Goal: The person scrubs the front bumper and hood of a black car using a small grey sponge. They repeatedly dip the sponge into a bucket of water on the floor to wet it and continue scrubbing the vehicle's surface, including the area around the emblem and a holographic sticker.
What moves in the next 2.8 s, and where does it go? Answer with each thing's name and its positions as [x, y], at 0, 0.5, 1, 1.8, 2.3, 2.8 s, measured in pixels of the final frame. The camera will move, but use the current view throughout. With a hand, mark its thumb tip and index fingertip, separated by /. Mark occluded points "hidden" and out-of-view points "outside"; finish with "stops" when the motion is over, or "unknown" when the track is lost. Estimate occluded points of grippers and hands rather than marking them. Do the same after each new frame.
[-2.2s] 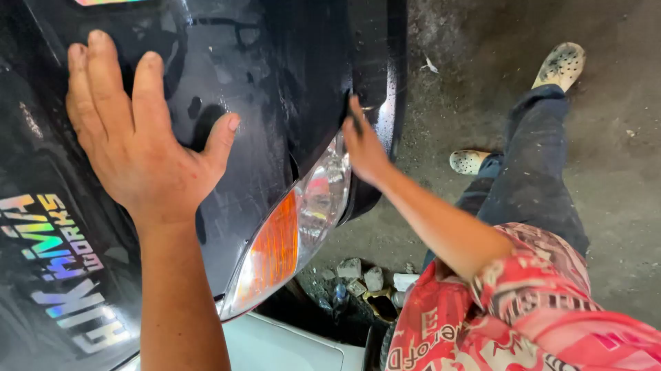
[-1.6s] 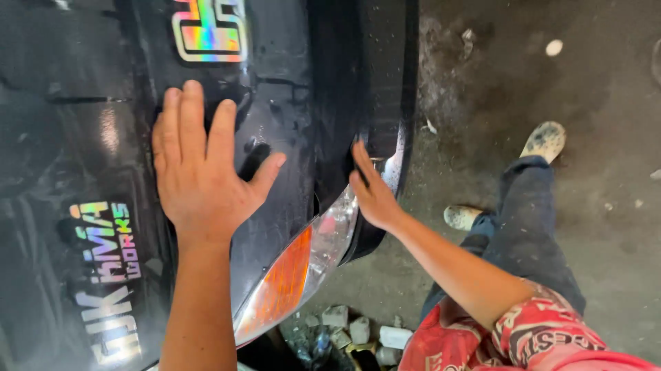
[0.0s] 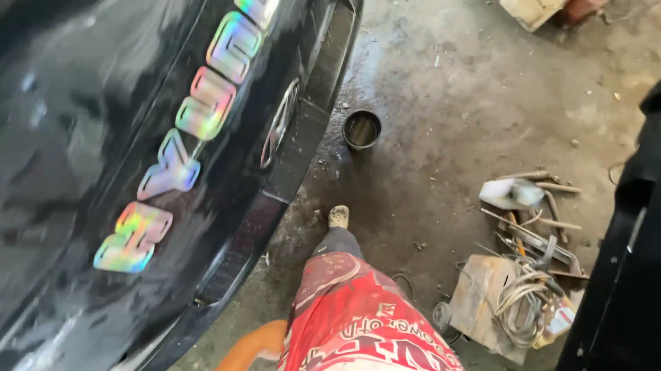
small grey sponge: hidden hidden [478, 112] [403, 122] [371, 126] hidden
left hand: [294, 344]/[296, 336] [397, 293]/[391, 284] [558, 263]/[543, 265] [477, 162]/[474, 170] [381, 133]/[384, 130] [361, 130]/[365, 125]

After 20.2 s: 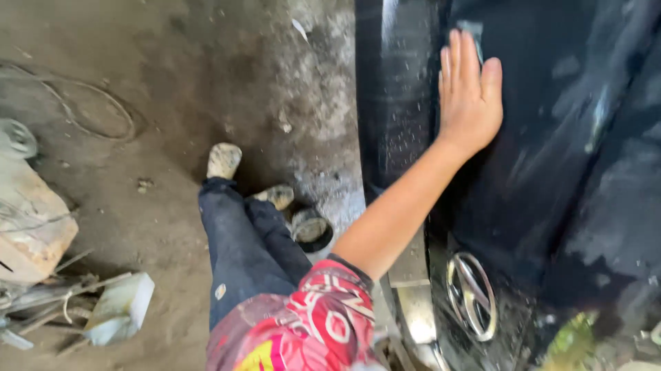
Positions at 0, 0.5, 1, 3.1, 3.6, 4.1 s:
small grey sponge: [470, 37] [456, 97] [420, 169] [475, 104] hidden hidden
left hand: [493, 78]/[465, 43] [455, 120]/[450, 86] [396, 174]/[403, 160] [489, 129]/[472, 91] [499, 67]/[490, 29] [503, 55]/[491, 16]

